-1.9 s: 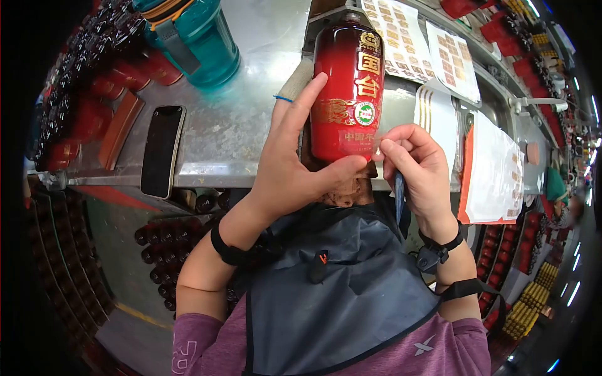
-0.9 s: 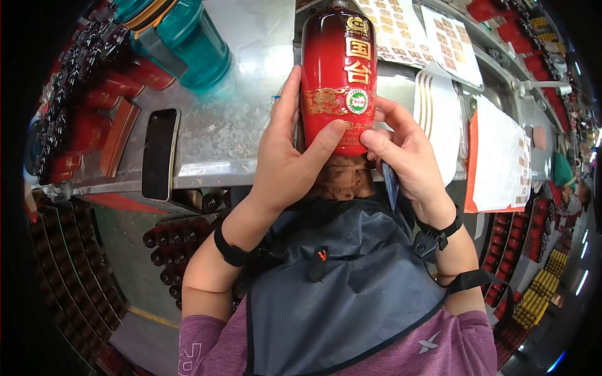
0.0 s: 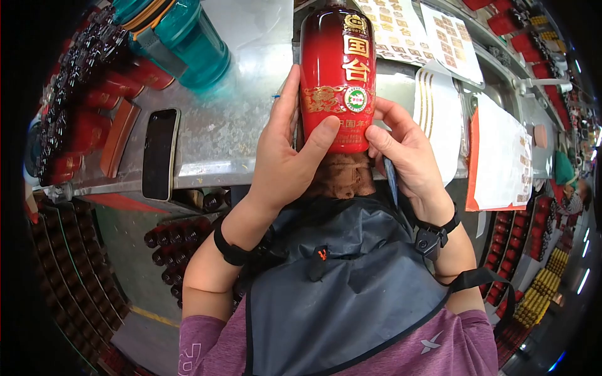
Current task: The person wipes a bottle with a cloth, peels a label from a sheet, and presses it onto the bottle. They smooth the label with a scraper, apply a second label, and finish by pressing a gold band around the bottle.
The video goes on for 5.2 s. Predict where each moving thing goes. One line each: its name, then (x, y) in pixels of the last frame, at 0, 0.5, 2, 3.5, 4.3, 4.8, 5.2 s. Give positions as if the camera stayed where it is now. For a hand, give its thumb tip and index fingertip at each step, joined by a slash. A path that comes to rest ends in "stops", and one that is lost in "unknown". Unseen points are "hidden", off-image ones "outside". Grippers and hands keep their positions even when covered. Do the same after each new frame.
blue plastic scraper: (390, 180) (389, 179) (389, 132) (376, 146) (350, 172) (383, 131) (392, 138)
left hand: (333, 119)/(298, 73) (332, 117)/(299, 71) (332, 117)/(301, 70) (355, 159)/(292, 73) (351, 150)/(293, 70) (345, 156)/(287, 66) (337, 156)/(292, 69)
right hand: (366, 129)/(363, 101) (368, 127)/(362, 101) (390, 132)/(389, 103) (370, 153)/(366, 127) (376, 188)/(344, 161) (379, 130)/(387, 114) (383, 133)/(390, 123)

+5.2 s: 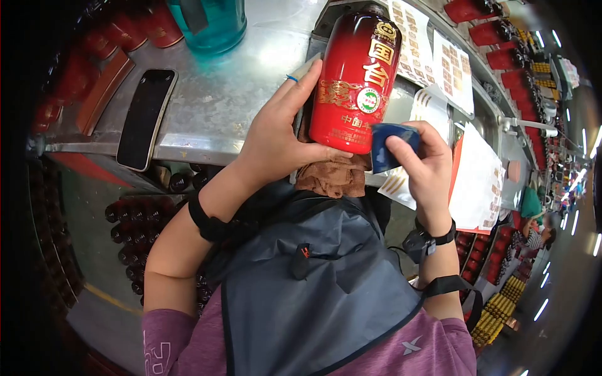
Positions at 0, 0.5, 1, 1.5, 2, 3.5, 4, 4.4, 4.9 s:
blue plastic scraper: (394, 147) (388, 153) (436, 139) (442, 144) (431, 191) (385, 205) (402, 189) (399, 187) (397, 187)
thin gold band decal: (423, 120) (423, 120) (423, 120) (414, 153) (413, 163) (346, 183) (353, 150) stops
left hand: (339, 154)/(320, 59) (342, 153)/(321, 62) (343, 149)/(325, 66) (337, 145)/(323, 67) (315, 144)/(316, 75) (327, 178)/(325, 168) (319, 146)/(313, 143) (319, 144)/(313, 139) (317, 143)/(312, 138)
right hand: (388, 141)/(394, 133) (398, 147)/(402, 134) (434, 110)/(435, 126) (436, 119)/(436, 120) (414, 158)/(418, 151) (356, 192)/(361, 177) (370, 155)/(377, 158) (369, 150)/(377, 157) (368, 150)/(377, 157)

